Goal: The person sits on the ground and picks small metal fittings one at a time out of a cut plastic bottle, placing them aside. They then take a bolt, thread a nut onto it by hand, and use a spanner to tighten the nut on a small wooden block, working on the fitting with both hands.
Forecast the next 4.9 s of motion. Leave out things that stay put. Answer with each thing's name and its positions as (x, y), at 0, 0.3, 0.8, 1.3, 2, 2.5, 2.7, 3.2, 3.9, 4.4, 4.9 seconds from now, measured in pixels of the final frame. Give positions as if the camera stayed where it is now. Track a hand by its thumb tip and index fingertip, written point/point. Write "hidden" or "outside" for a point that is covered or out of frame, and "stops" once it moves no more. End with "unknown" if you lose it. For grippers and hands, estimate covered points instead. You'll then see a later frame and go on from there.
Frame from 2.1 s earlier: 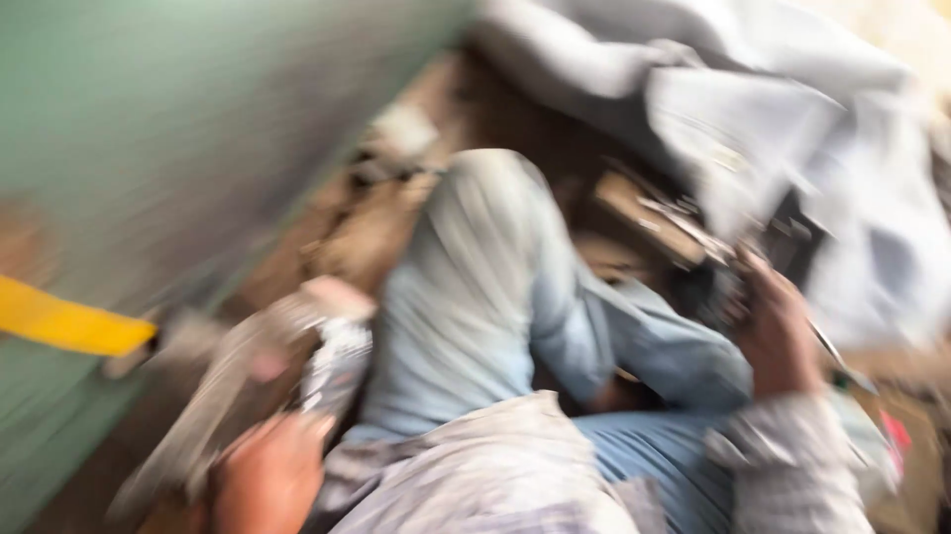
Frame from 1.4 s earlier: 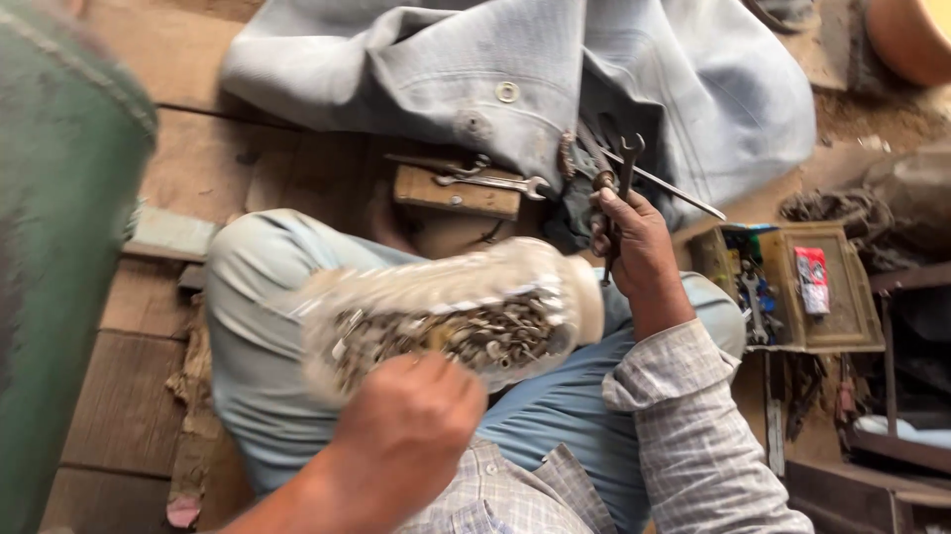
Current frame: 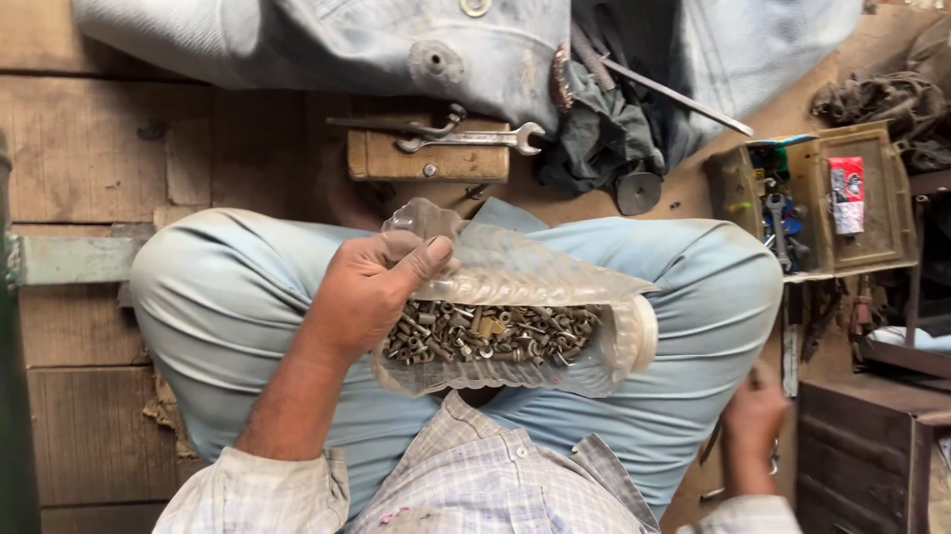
cut plastic bottle of metal fittings: (508, 319) (494, 317) (495, 323) (489, 320) (495, 321) (486, 308) (481, 307) (477, 306) (473, 300) (481, 332) (512, 322)
small metal nut: hidden hidden hidden hidden hidden hidden hidden hidden hidden (548, 364) (666, 391)
left hand: (444, 248)/(452, 270) (429, 250)/(440, 272) (430, 242)/(442, 265) (425, 235)/(437, 249) (428, 244)/(423, 250) (422, 246)/(422, 254) (420, 245)/(420, 252) (420, 244)/(422, 249) (418, 241)/(421, 245) (420, 265)/(409, 250) (406, 340)/(376, 319)
right hand: (742, 364)/(742, 364) (707, 375)/(701, 376) (763, 365)/(759, 366) (464, 468)/(459, 410) (478, 397)/(474, 371) (466, 339)/(444, 314) (471, 345)/(464, 327) (453, 323)/(448, 303) (442, 329)/(444, 313) (570, 359)/(555, 357) (688, 384)/(669, 362)

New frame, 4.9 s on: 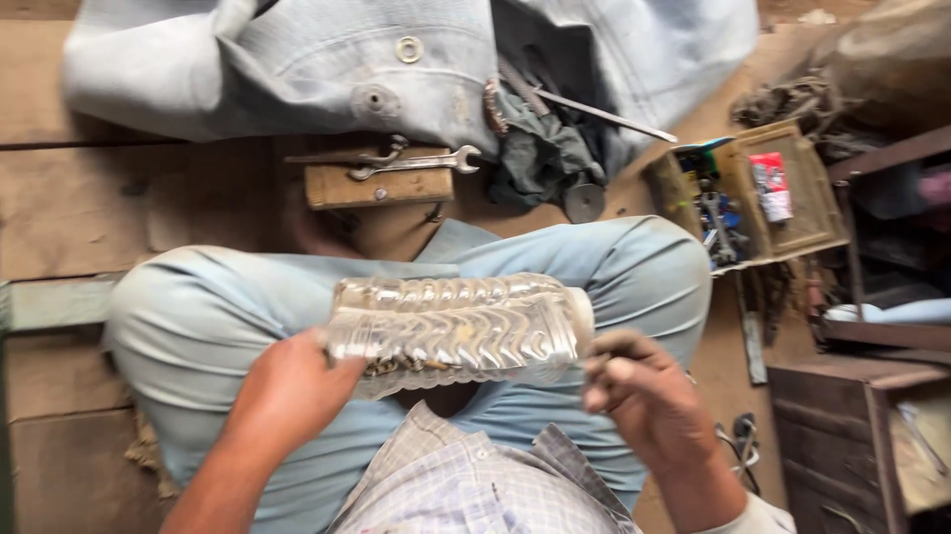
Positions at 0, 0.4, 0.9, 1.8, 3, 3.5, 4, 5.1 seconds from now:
cut plastic bottle of metal fittings: (458, 329) (448, 331) (449, 331) (458, 320) (462, 325) (458, 313) (465, 308) (448, 333)
small metal nut: (599, 374) (616, 314) (614, 318) (605, 323) (492, 413) (523, 399) hidden hidden
small metal nut: hidden hidden hidden hidden (479, 404) (528, 396) hidden hidden
left hand: (355, 356)/(327, 340) (344, 354)/(344, 343) (380, 363)/(338, 393) (426, 322)/(442, 313) (468, 409)/(481, 415) (414, 353)/(422, 340) (437, 341)/(420, 257) (410, 469)/(438, 416)
right hand: (617, 364)/(600, 347) (638, 311)/(623, 290) (635, 310)/(618, 300) (625, 317)/(610, 307) (495, 432)/(481, 383) (540, 408)/(523, 382) (778, 225)/(794, 200) (511, 273)/(524, 263)

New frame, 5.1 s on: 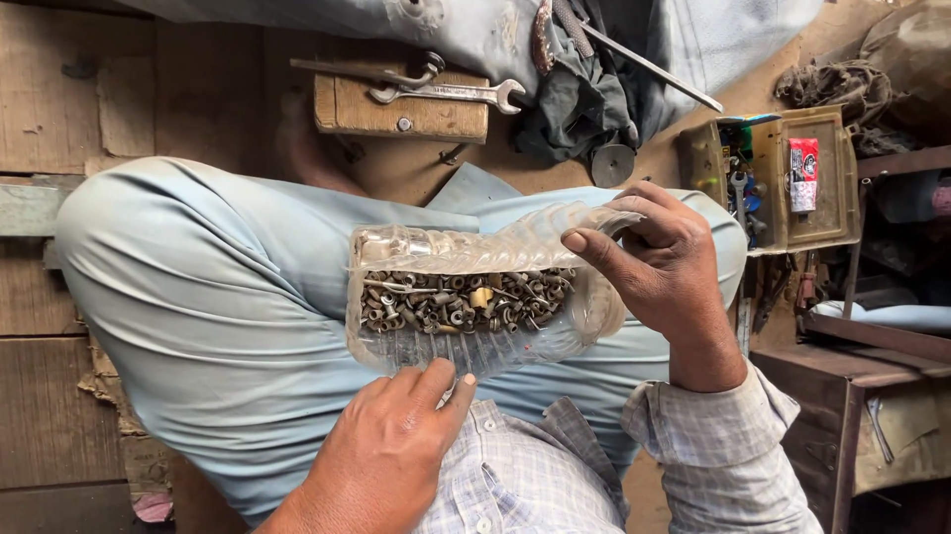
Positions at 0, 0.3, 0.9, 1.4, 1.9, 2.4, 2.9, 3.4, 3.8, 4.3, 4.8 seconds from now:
cut plastic bottle of metal fittings: (483, 297) (483, 298) (485, 286) (489, 294) (472, 289) (472, 280) (467, 287) stops
left hand: (428, 438)/(462, 385) (430, 439)/(461, 378) (406, 411)/(400, 365) (376, 355)/(356, 268) (377, 363)/(387, 238) (367, 371)/(388, 207) stops
right hand: (570, 240)/(584, 230) (568, 251)/(585, 235) (586, 300)/(591, 254) (589, 381)/(588, 372) (509, 324)/(489, 300) (412, 319)/(376, 263) (481, 331)/(441, 309) (474, 328)/(421, 279) (455, 304)/(446, 285) (497, 327)/(452, 312) (509, 326)/(465, 297)

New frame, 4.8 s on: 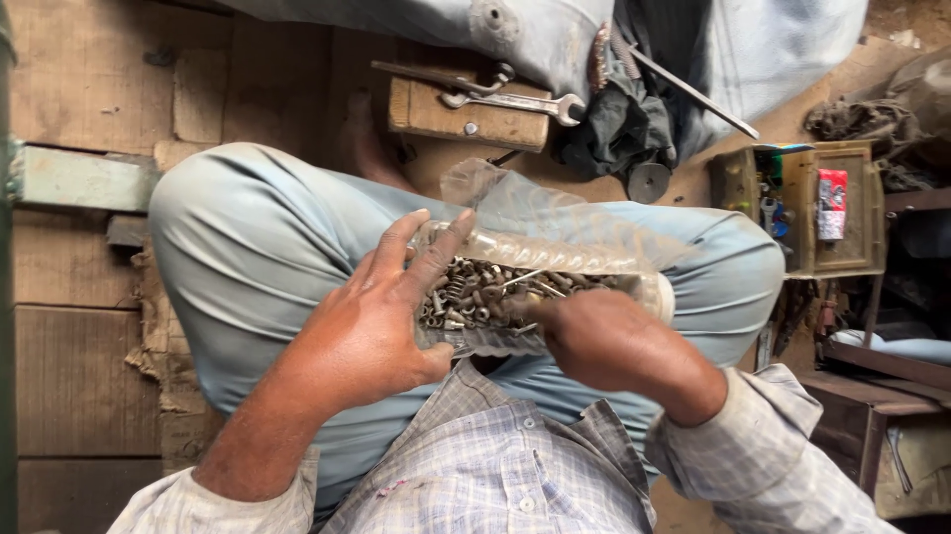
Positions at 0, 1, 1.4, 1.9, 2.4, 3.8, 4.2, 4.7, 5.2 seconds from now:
left hand: (435, 361)/(473, 206) (426, 364)/(467, 207) (434, 369)/(468, 210) (437, 370)/(467, 213) (436, 368)/(471, 211) (564, 332)/(598, 282) (543, 329)/(564, 312) (478, 319)/(477, 312) (511, 344)/(537, 322)
right hand: (561, 327)/(516, 296) (577, 348)/(499, 326) (622, 316)/(593, 284) (568, 330)/(571, 345) (580, 320)/(544, 285) (634, 255)/(624, 257) (633, 257)/(626, 265) (632, 259)/(626, 263) (633, 266)/(623, 264)

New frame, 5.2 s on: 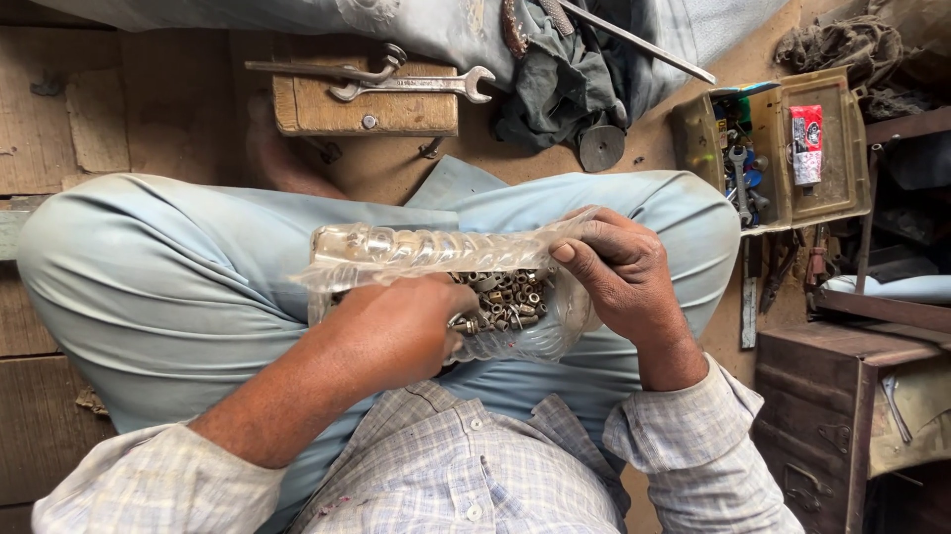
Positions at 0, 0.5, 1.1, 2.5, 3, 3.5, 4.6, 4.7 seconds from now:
left hand: (439, 346)/(470, 318) (429, 355)/(473, 282) (418, 342)/(431, 261) (467, 308)/(484, 289) (494, 319)/(490, 296) (493, 286)/(515, 293) (504, 304)/(513, 293) (497, 299)/(507, 294)

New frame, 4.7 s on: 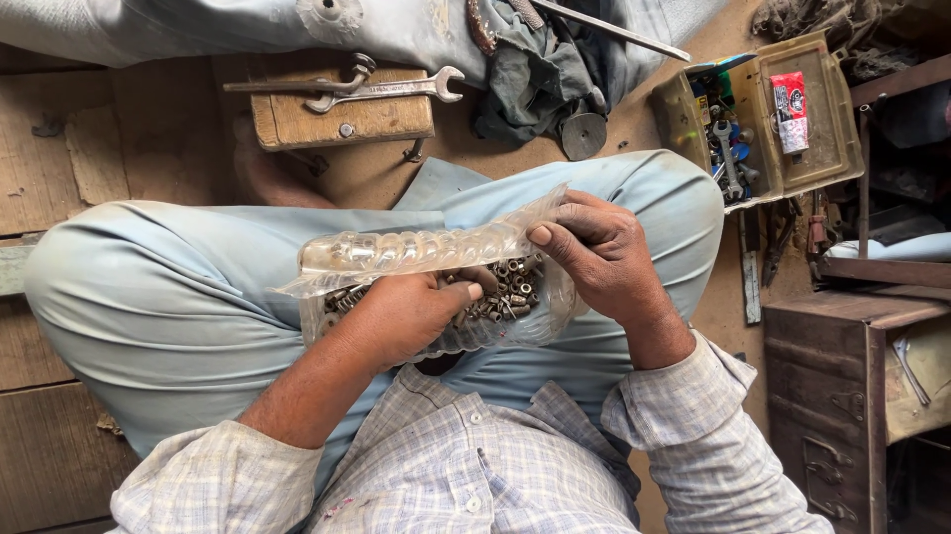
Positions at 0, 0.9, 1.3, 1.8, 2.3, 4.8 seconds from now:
cut plastic bottle of metal fittings: (440, 282) (450, 280) (458, 284) (459, 269) (460, 279) outside
left hand: (481, 297)/(492, 291) (429, 316)/(439, 298) (413, 336)/(407, 311) (485, 309)/(514, 265) (444, 336)/(438, 334) outside
right hand: (534, 234)/(532, 237) (530, 234)/(528, 238) (532, 237)/(529, 239) (528, 239)/(528, 242) (527, 237)/(527, 239) (321, 203)/(336, 209)

